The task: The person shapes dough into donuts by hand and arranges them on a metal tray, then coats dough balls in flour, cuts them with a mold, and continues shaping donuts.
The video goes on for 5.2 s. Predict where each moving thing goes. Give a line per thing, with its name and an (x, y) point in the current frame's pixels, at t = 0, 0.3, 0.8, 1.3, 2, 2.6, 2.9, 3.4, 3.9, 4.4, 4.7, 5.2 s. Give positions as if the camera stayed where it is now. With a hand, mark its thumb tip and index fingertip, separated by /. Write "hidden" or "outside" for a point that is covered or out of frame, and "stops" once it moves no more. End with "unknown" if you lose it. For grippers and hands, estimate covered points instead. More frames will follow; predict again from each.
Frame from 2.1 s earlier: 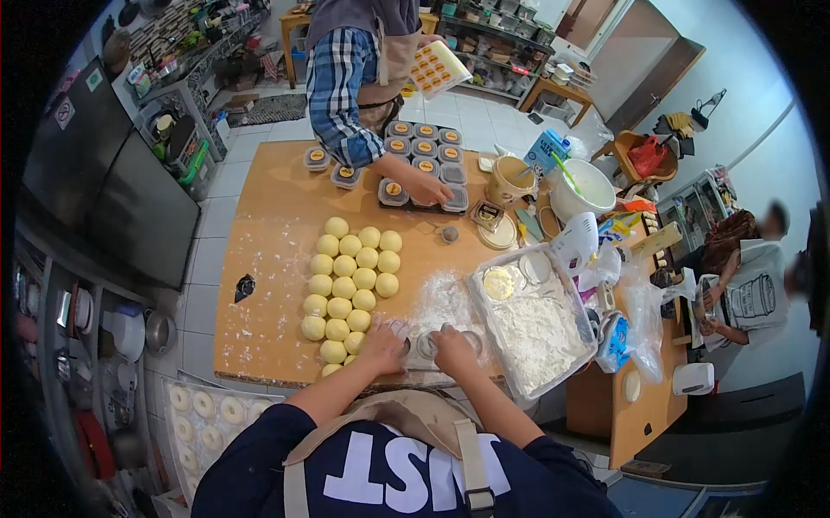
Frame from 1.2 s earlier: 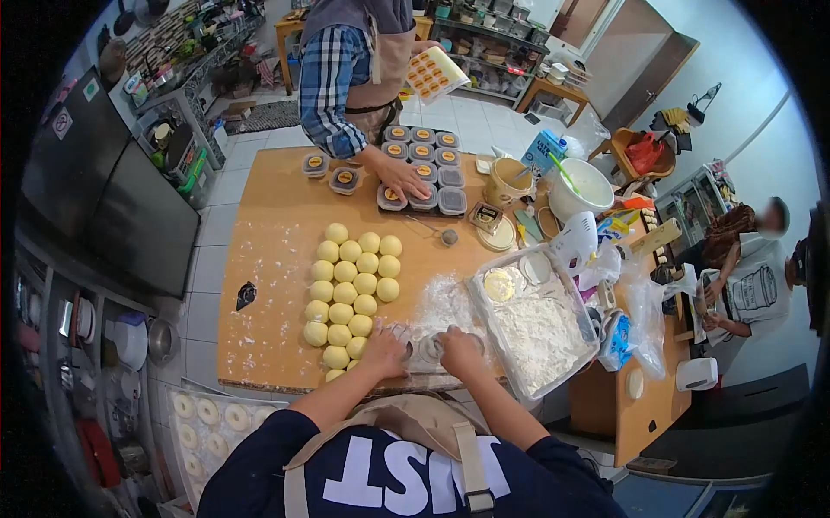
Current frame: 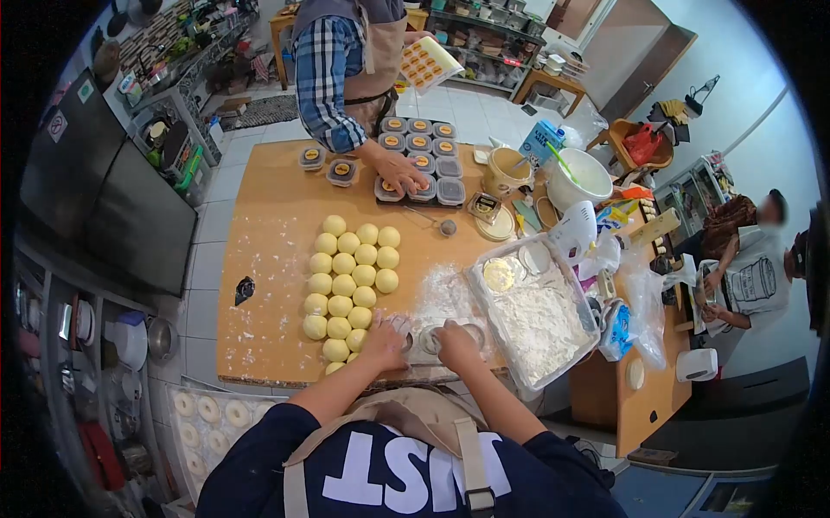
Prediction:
white three-hole donut mold: (431, 346) (429, 347) (432, 345) (431, 346) (431, 344) (429, 346) (430, 345) (431, 342) (431, 341) (430, 342) (432, 342) (393, 302)
small floury donut hole cutter: (434, 337) (431, 338) (435, 335) (435, 337) (440, 335) (432, 337) (433, 337) (456, 301) stops
left hand: (407, 366)/(407, 320) (403, 362)/(408, 322) (404, 363)/(408, 321) (404, 366)/(407, 322) (406, 367)/(407, 322) (404, 364)/(409, 322) (404, 364)/(409, 321) (407, 368)/(409, 321) (406, 367)/(408, 321) (407, 366)/(409, 321) (409, 367)/(414, 323) (376, 351)/(354, 295)
right hand: (448, 346)/(439, 338) (442, 347)/(434, 339) (443, 338)/(437, 333) (447, 347)/(440, 339) (448, 338)/(439, 331) (444, 345)/(435, 339) (443, 345)/(435, 339) (456, 320)/(452, 309) (443, 349)/(439, 338) (437, 349)/(434, 337) (461, 329)/(460, 320) (463, 332)/(460, 323)

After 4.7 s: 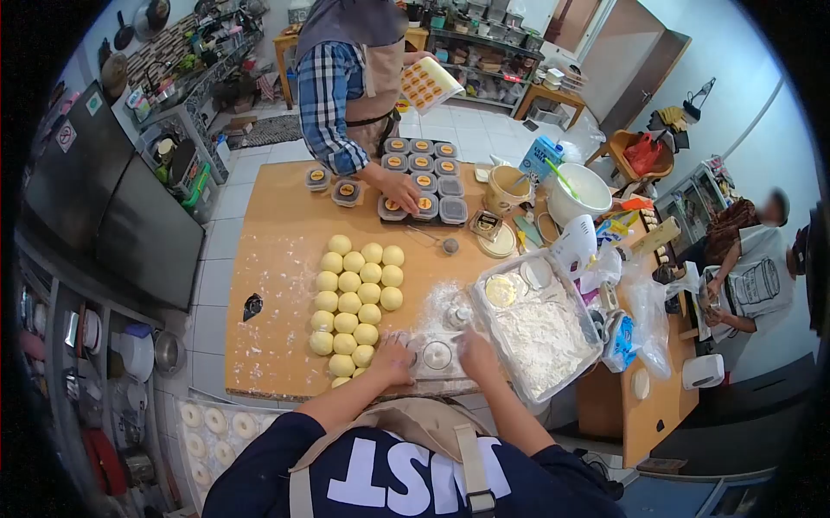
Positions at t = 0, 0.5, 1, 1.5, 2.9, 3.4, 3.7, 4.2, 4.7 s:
white three-hole donut mold: (436, 357) (399, 319) (368, 322) (407, 344) (434, 362) stops
donut dough piece: (437, 355) (437, 355) (428, 354) (481, 357) (453, 327) (454, 340) (459, 343) (485, 343) (486, 338)
left hand: (413, 381)/(418, 339) (381, 365)/(359, 311) (356, 370)/(327, 320) (388, 380)/(377, 331) (450, 335)/(443, 316) (444, 330)/(449, 316) (444, 329)/(451, 319) (465, 336)/(473, 328) (462, 318)/(473, 321)
right hand: (463, 344)/(463, 335) (465, 347)/(463, 338) (442, 352)/(436, 342) (483, 359)/(483, 347) (456, 333)/(472, 320) (448, 343)/(474, 310) (458, 346)/(481, 308) (483, 344)/(482, 314) (475, 325)/(465, 319)

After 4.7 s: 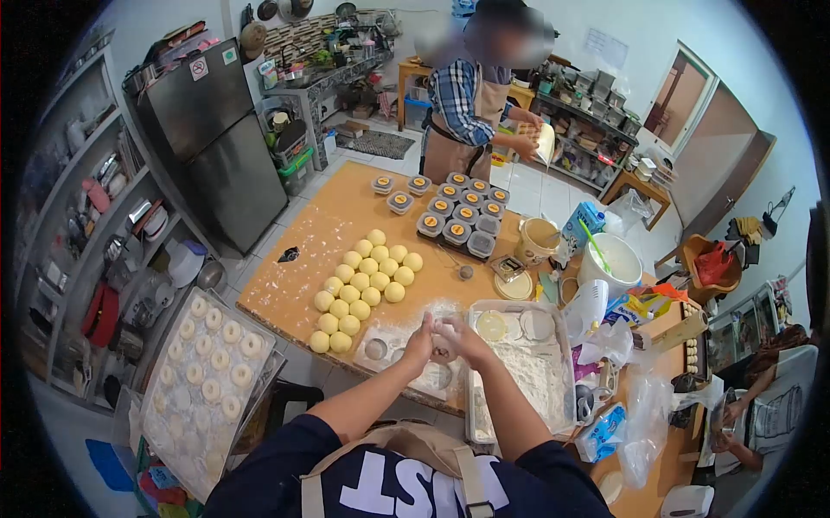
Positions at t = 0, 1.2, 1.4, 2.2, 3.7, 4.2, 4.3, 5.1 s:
donut dough piece: (444, 343) (183, 377) (172, 391) (167, 395) (177, 396) stops
left hand: (426, 311)/(443, 327) (159, 376)/(175, 368) (149, 386)/(165, 381) (146, 389)/(160, 385) (157, 391)/(172, 388) (163, 393)/(176, 399) (161, 392)/(175, 397) (185, 411)/(180, 399)
right hand: (437, 325)/(437, 322) (169, 352)/(175, 357) (153, 368)/(162, 375) (149, 381)/(158, 386) (161, 384)/(170, 385) (172, 385)/(182, 382) (175, 387)/(183, 381) (187, 395)/(180, 391)

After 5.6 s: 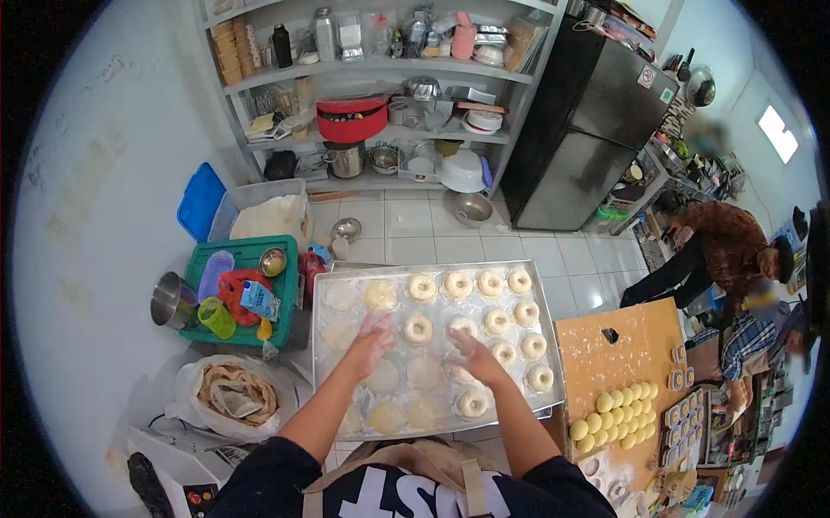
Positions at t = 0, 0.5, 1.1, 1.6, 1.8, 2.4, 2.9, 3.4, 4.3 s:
donut dough piece: hidden hidden hidden outside outside outside outside (607, 505) hidden
left hand: (379, 322)/(381, 308) (340, 331)/(388, 322) (569, 394)/(586, 398) (612, 450)/(616, 452) (616, 452)/(618, 453) (607, 447)/(615, 444) (618, 485)/(614, 467) (583, 484)/(610, 474) (586, 479)/(612, 471)
right hand: (453, 358)/(454, 334) (541, 401)/(531, 390) outside outside outside outside outside (606, 506)/(613, 498) (609, 496)/(610, 490)

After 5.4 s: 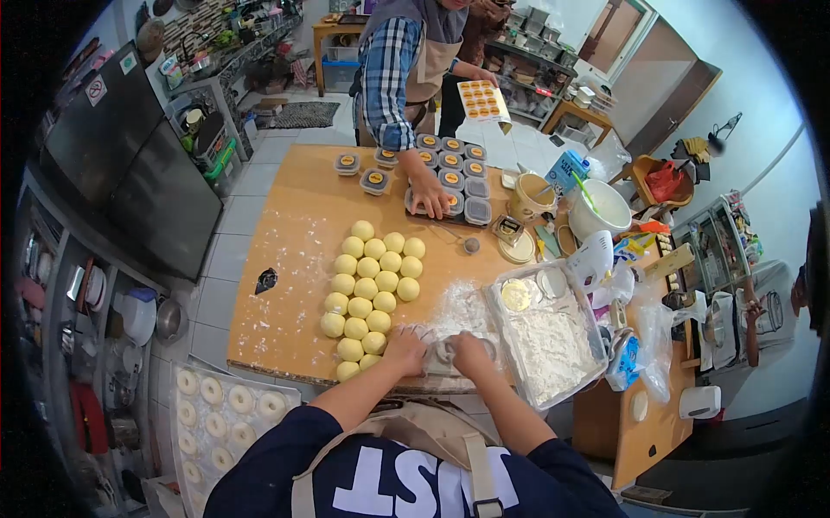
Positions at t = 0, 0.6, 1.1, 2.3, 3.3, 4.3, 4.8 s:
small floury donut hole cutter: (447, 347) (444, 348) (448, 347) (458, 344) (448, 346) (449, 346) (464, 309)

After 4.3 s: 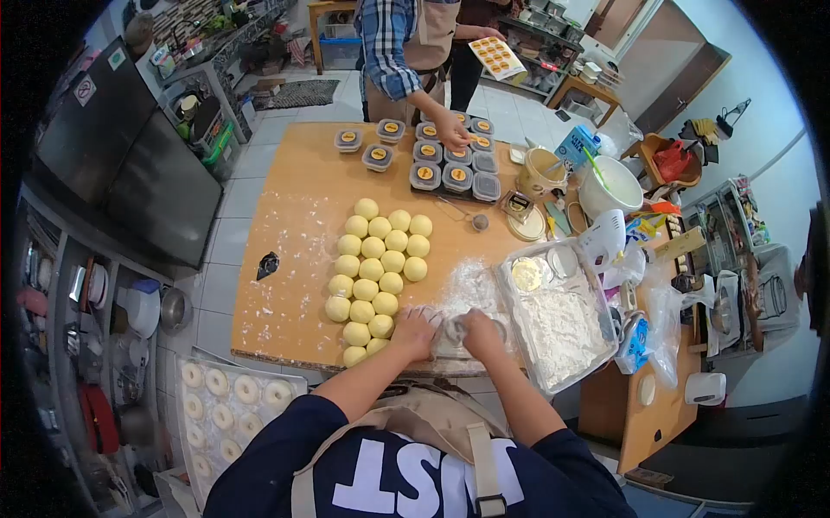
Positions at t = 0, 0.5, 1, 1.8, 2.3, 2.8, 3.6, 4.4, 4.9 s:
white three-hole donut mold: (453, 335) (450, 335) (452, 335) (393, 303) (426, 326) (460, 335) stops
small floury donut hole cutter: (458, 328) (473, 289) stops
donut dough piece: (452, 333) (452, 333) (452, 333) (453, 333) (508, 334) (555, 313) (478, 311) (241, 504) outside
left hand: (431, 353)/(440, 313) (428, 358)/(437, 315) (430, 360)/(438, 316) (384, 353)/(356, 299) (415, 369)/(394, 317) (460, 363)/(451, 313) (474, 319)/(452, 300) (223, 515)/(221, 494) outside
right hand: (468, 331)/(459, 323) (469, 343)/(466, 325) (461, 345)/(460, 329) (466, 333)/(464, 321) (504, 339)/(512, 325) (550, 311)/(549, 299) (480, 320)/(496, 292) (239, 495)/(207, 479) (236, 517)/(197, 503)

